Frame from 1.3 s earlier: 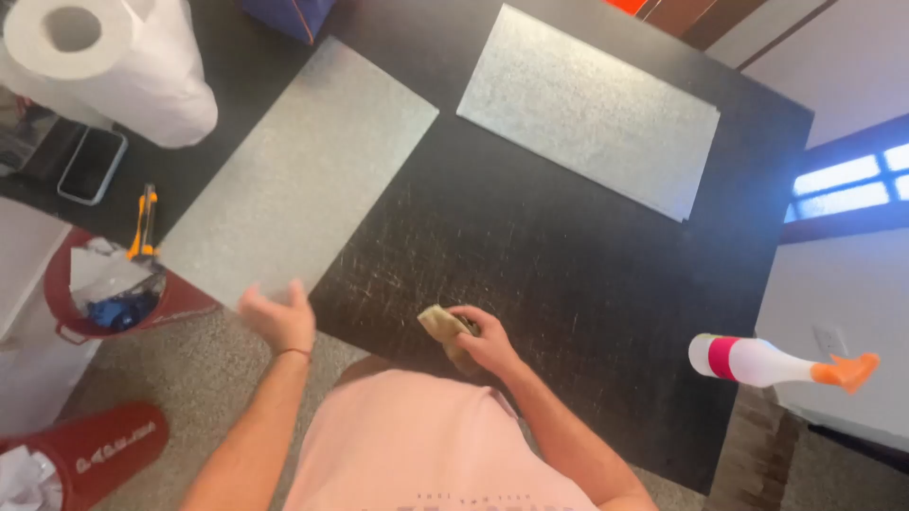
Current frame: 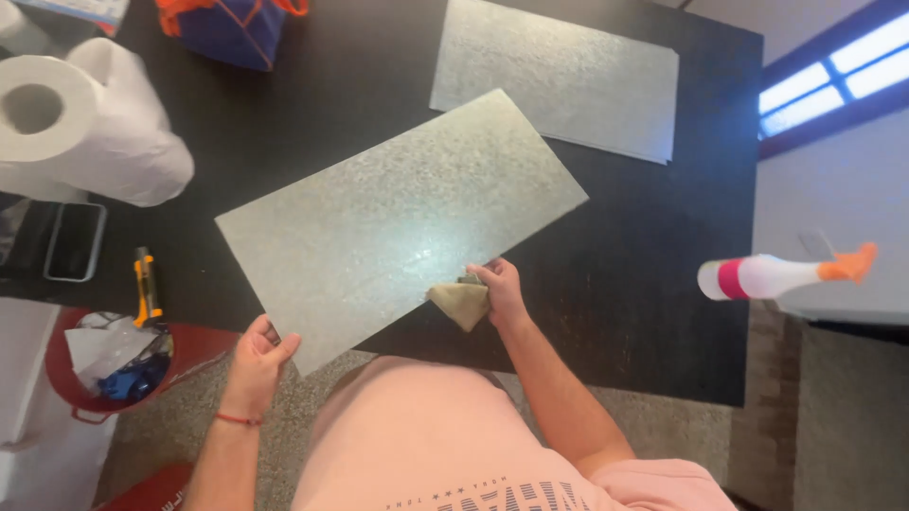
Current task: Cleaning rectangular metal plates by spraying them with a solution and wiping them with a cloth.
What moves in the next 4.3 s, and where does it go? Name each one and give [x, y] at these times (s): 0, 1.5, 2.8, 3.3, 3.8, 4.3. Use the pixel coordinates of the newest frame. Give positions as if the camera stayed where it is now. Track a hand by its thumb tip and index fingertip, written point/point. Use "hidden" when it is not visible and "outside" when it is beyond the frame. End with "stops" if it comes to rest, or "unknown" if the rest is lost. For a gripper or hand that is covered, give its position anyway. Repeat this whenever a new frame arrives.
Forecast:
rectangular galvanized metal plate: [398, 224] [538, 297] stops
olive green cloth: [462, 302] [715, 368] stops
white spray bottle with orange trigger and pink band: [774, 275] [798, 277] [547, 403] [604, 374] [641, 431] [687, 410]
left hand: [298, 338]/[291, 318] [420, 318]/[409, 305] [400, 289]/[404, 301] [403, 288]/[405, 301] [405, 288]/[400, 298] [400, 288]/[395, 298]
right hand: [472, 267]/[477, 267] [833, 247]/[843, 239] [499, 387]/[511, 368] [565, 334]/[580, 328] [596, 390]/[611, 377] [661, 361]/[681, 354]

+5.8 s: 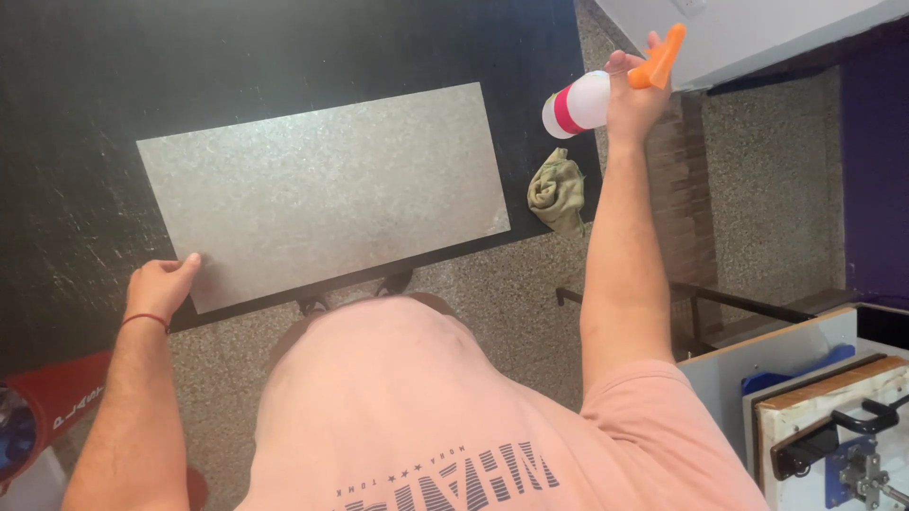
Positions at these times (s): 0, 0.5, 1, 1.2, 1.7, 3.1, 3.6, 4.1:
olive green cloth: [557, 192] [555, 181] [395, 243] [375, 241] [376, 228] [292, 181] [322, 152] [417, 132]
left hand: [196, 258]/[182, 267] [280, 230]/[257, 206] [372, 242]/[382, 219] [336, 235]/[347, 211] [383, 299]/[377, 263] [202, 279]/[176, 192] stops
right hand: [616, 48]/[655, 34] [573, 183]/[568, 185] [490, 170]/[445, 159] [431, 238]/[424, 193] [465, 243]/[419, 216] [272, 181]/[265, 158] [311, 150]/[304, 128] [418, 123]/[415, 99]

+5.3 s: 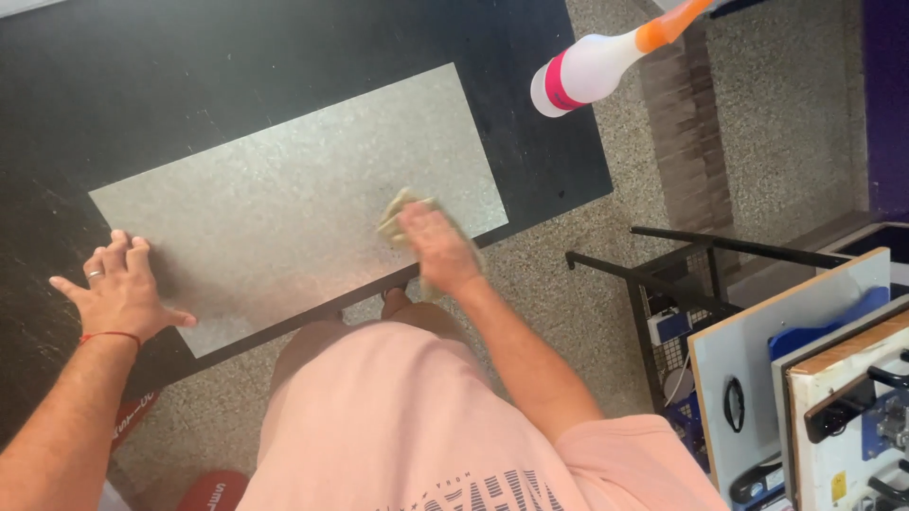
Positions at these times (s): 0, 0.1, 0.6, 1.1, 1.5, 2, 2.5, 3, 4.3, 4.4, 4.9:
olive green cloth: [416, 231] [477, 206] [457, 203] [283, 279] [235, 288] [219, 282] [222, 285] [238, 294] [400, 222] [409, 211] [439, 169]
left hand: [200, 325]/[141, 247] [200, 324]/[143, 246] [198, 327]/[143, 240] [181, 333]/[131, 245] [163, 293]/[95, 251] [193, 315]/[105, 251] [174, 299]/[99, 256] [177, 331]/[118, 236] [198, 333]/[143, 240] [201, 333]/[146, 243] [209, 332]/[152, 241]
right hand: [430, 242]/[397, 214] [470, 209]/[473, 179] [450, 207]/[446, 181] [294, 304]/[237, 299] [204, 324]/[164, 310] [182, 306]/[142, 287] [179, 309]/[139, 291] [210, 326]/[171, 314] [386, 220]/[384, 190] [386, 207]/[399, 175] [423, 164]/[433, 133]

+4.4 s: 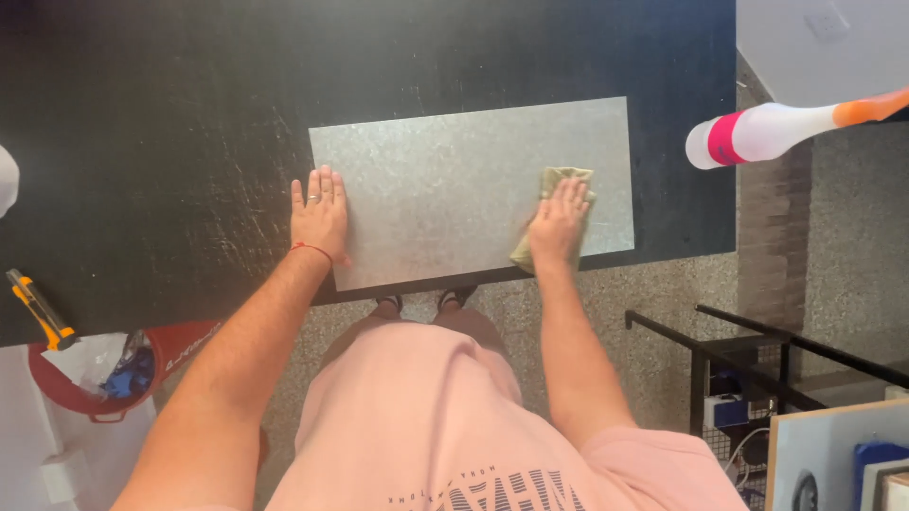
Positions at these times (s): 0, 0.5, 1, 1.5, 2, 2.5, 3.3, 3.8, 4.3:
olive green cloth: [555, 213] [586, 185] [507, 157] [622, 234] [428, 253] [383, 249] [327, 221] [274, 281] [246, 233]
left hand: [346, 268]/[337, 178] [352, 270]/[342, 178] [355, 274]/[340, 179] [358, 264]/[336, 172] [352, 270]/[334, 179] [424, 276]/[380, 229] [349, 236]/[330, 201] [254, 292]/[238, 270] [392, 307]/[390, 277]
right hand: [543, 202]/[563, 178] [581, 176]/[598, 152] [502, 149]/[499, 121] [621, 230]/[635, 204] [403, 264]/[395, 232] [425, 200]/[425, 169] [430, 201]/[431, 169] [470, 253]/[468, 218] [543, 282]/[543, 254]

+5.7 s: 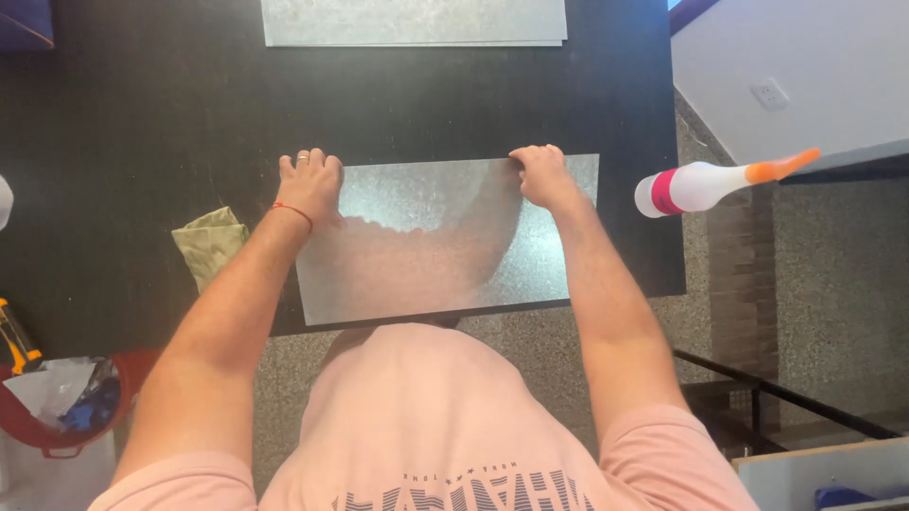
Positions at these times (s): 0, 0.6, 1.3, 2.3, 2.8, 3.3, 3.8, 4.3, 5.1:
olive green cloth: [210, 246] [210, 246] [210, 246] [224, 259] [296, 238] [333, 248] [355, 264] [350, 277] [452, 245]
white spray bottle with orange trigger and pink band: [709, 185] [700, 187] [461, 271] [508, 363] [525, 282] [568, 361] [612, 345] [613, 310] [688, 246]
left hand: [340, 230]/[332, 179] [362, 292]/[345, 248] [337, 299]/[309, 269] [208, 270]/[215, 255] [288, 248]/[291, 223] [326, 258]/[328, 237] [353, 273]/[351, 251] [348, 289]/[345, 267] [451, 264]/[448, 224]
right hand: [523, 173]/[511, 154] [724, 146]/[788, 163] [397, 242]/[401, 227] [445, 311]/[459, 310] [485, 215]/[498, 217] [523, 316]/[537, 321] [586, 287]/[598, 297] [594, 253]/[603, 248] [732, 223]/[749, 210]

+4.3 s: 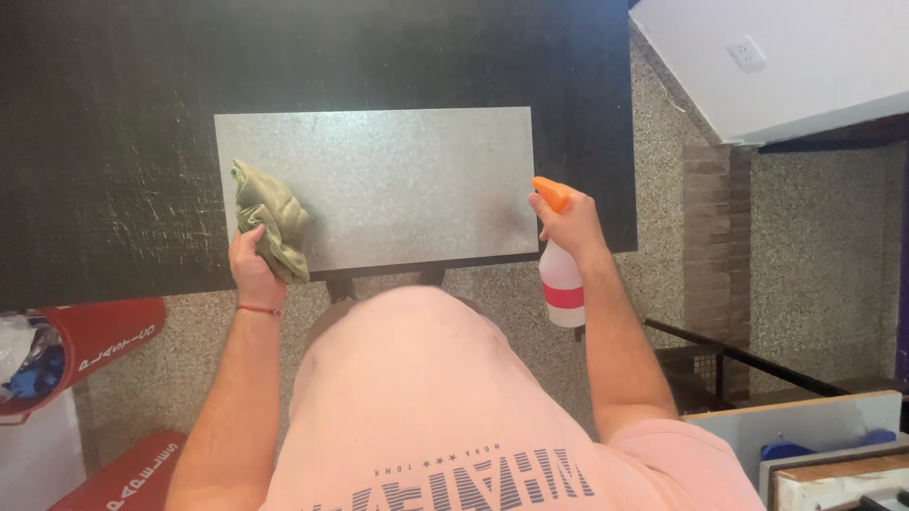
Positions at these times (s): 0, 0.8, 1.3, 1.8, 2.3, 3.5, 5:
olive green cloth: [271, 219] [375, 181] [481, 250] [404, 203] [405, 148] [511, 219] [351, 176]
white spray bottle with orange trigger and pink band: [560, 261] [634, 191] stops
left hand: [264, 229]/[263, 207] [366, 198]/[365, 156] [451, 246]/[454, 215] [323, 232]/[312, 168] [326, 233]/[314, 172] [322, 228]/[311, 168] [324, 233]/[307, 169]
right hand: [530, 194]/[542, 191] [668, 158]/[688, 144] [523, 223]/[480, 200] [372, 208]/[391, 171] [392, 151]/[401, 115] [501, 225]/[517, 196] [334, 183]/[345, 148]

